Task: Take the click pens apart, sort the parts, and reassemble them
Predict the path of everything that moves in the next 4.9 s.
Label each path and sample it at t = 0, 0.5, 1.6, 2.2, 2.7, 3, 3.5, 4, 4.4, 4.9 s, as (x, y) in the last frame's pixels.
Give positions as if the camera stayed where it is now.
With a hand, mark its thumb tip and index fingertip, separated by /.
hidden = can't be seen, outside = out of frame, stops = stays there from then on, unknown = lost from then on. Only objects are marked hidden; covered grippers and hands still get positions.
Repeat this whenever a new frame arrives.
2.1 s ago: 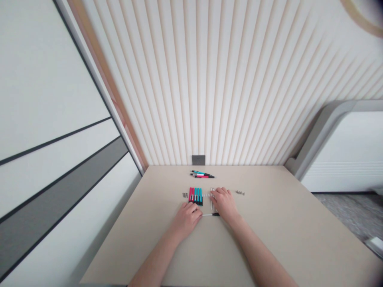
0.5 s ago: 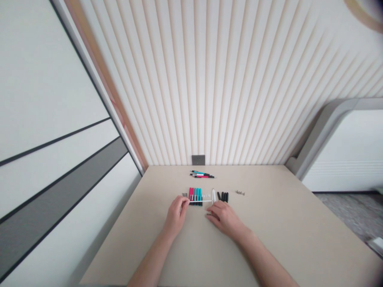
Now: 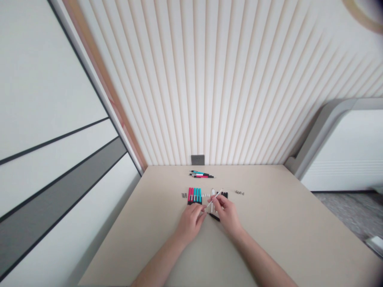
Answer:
black pen grip section: (215, 217) (215, 217) (215, 217) (215, 217) (211, 216) (209, 216) (210, 207) (220, 194) (217, 195) (204, 209)
left hand: (205, 214)/(208, 210) (210, 220)/(213, 219) (210, 221)/(213, 221) (209, 221)/(212, 220) (187, 201)/(191, 200) (177, 194)/(178, 194) (180, 198)/(183, 195) (180, 199)/(185, 194) (186, 199)/(189, 195) (201, 211)/(202, 211)
right hand: (214, 198)/(210, 201) (218, 200)/(218, 198) (215, 205)/(212, 203) (214, 207)/(211, 206) (213, 219)/(210, 218) (212, 217)/(209, 218) (212, 210)/(209, 207) (221, 195)/(222, 193) (220, 197)/(222, 196) (209, 206)/(209, 209)

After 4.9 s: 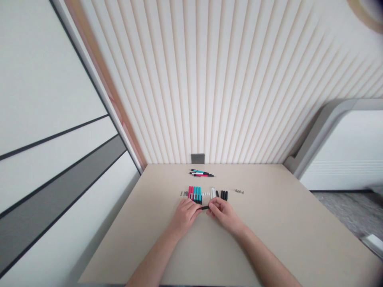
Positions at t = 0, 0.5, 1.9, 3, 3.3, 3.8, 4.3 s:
black pen grip section: (205, 207) (206, 209) (204, 209) (233, 192) (231, 193) (229, 195) (227, 194)
left hand: (201, 210)/(202, 209) (201, 210)/(201, 211) (202, 209)/(202, 210) (200, 208)/(202, 211) (201, 210)/(201, 213) (201, 213)/(201, 215) (202, 215)/(199, 219)
right hand: (209, 205)/(209, 208) (210, 209)/(204, 210) (208, 210)/(205, 212) (231, 192)/(231, 189) (231, 194)/(228, 191) (229, 195)/(225, 191) (207, 216)/(200, 212)

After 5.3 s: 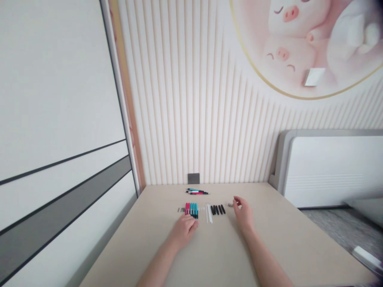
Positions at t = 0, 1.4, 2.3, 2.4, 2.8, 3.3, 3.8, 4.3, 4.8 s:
white click pen barrel: (194, 192) (194, 192) (194, 192) (194, 192) (194, 192) (190, 192) (187, 193) (192, 211) (196, 217)
black pen grip section: hidden hidden hidden hidden (202, 190) (198, 191) (194, 192) (202, 209) (206, 215)
left hand: (198, 221)/(195, 231) (198, 221)/(196, 232) (196, 214)/(196, 222) (195, 203)/(195, 210) (189, 189)/(194, 188) unknown
right hand: (235, 201)/(234, 198) (240, 208)/(238, 203) (242, 205)/(239, 202) (243, 205)/(239, 202) (242, 204)/(239, 201) (242, 204)/(239, 202) (243, 201)/(239, 199) (209, 210)/(207, 212) (208, 210)/(212, 224)

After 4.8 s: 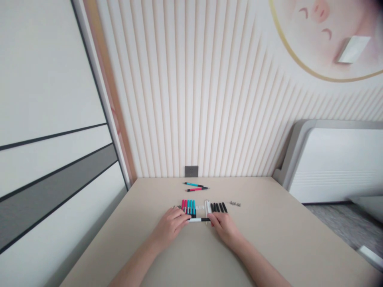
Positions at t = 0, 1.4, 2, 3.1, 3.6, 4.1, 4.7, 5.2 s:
black pen grip section: (206, 219) (207, 215) (204, 218) (201, 219) (200, 223) (200, 221) (200, 221) (197, 216)
silver pen tip: hidden hidden hidden hidden hidden (207, 221) (219, 208) (227, 200)
left hand: (188, 222)/(192, 219) (187, 219)/(190, 219) (190, 220)/(193, 215) (193, 220)/(191, 220) (196, 224)/(190, 226) (195, 224)/(189, 228) (194, 223)/(188, 226) (190, 219)/(185, 224)
right hand: (209, 214)/(213, 229) (212, 211)/(213, 220) (209, 212)/(212, 228) (206, 219)/(206, 223) (205, 219)/(209, 233) (205, 222)/(205, 224) (206, 218)/(202, 219) (229, 201)/(225, 200)

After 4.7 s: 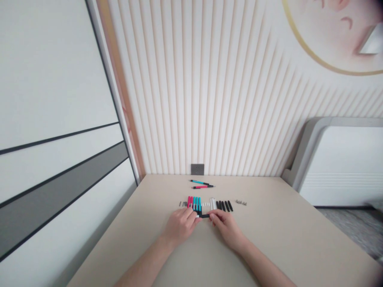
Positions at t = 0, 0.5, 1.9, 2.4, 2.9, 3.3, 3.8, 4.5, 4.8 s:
white click pen barrel: (197, 216) (195, 212) (197, 215) (199, 216) (196, 212) (195, 210) (195, 207) (196, 211) (197, 214)
black pen grip section: (205, 216) (202, 212) (204, 216) (207, 217) (208, 214) (215, 207) (237, 200) (234, 204) (233, 206)
silver pen tip: (223, 205) (232, 197) (250, 204) stops
left hand: (199, 218)/(194, 221) (196, 214)/(191, 218) (199, 217)/(196, 217) (200, 218)/(197, 218) (197, 217)/(203, 211) (191, 215)/(200, 210) (189, 214)/(198, 210) (190, 215)/(199, 212) (195, 219)/(203, 215)
right hand: (211, 214)/(207, 215) (234, 198)/(230, 197) (211, 217)/(207, 220) (210, 220)/(208, 219) (212, 215)/(209, 214) (218, 206)/(216, 204) (232, 199)/(230, 194) (233, 203)/(231, 200) (214, 218)/(209, 215)

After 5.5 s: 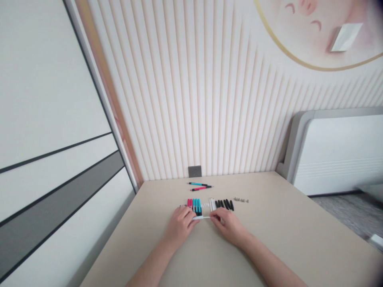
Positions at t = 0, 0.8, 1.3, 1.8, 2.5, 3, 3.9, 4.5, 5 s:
white click pen barrel: (194, 218) (187, 207) (184, 201) (184, 203) (184, 207) (183, 204) (193, 226) (186, 217) (182, 210)
white ink refill: (203, 218) (205, 211) (205, 213) (205, 214) (205, 214) (206, 213) (204, 226) stops
left hand: (197, 219)/(195, 220) (180, 205)/(182, 204) (185, 209)/(189, 204) (185, 209)/(189, 209) (186, 214)/(189, 198) (184, 208)/(181, 191) (190, 229)/(197, 228) (187, 217)/(187, 221) (184, 207)/(185, 210)

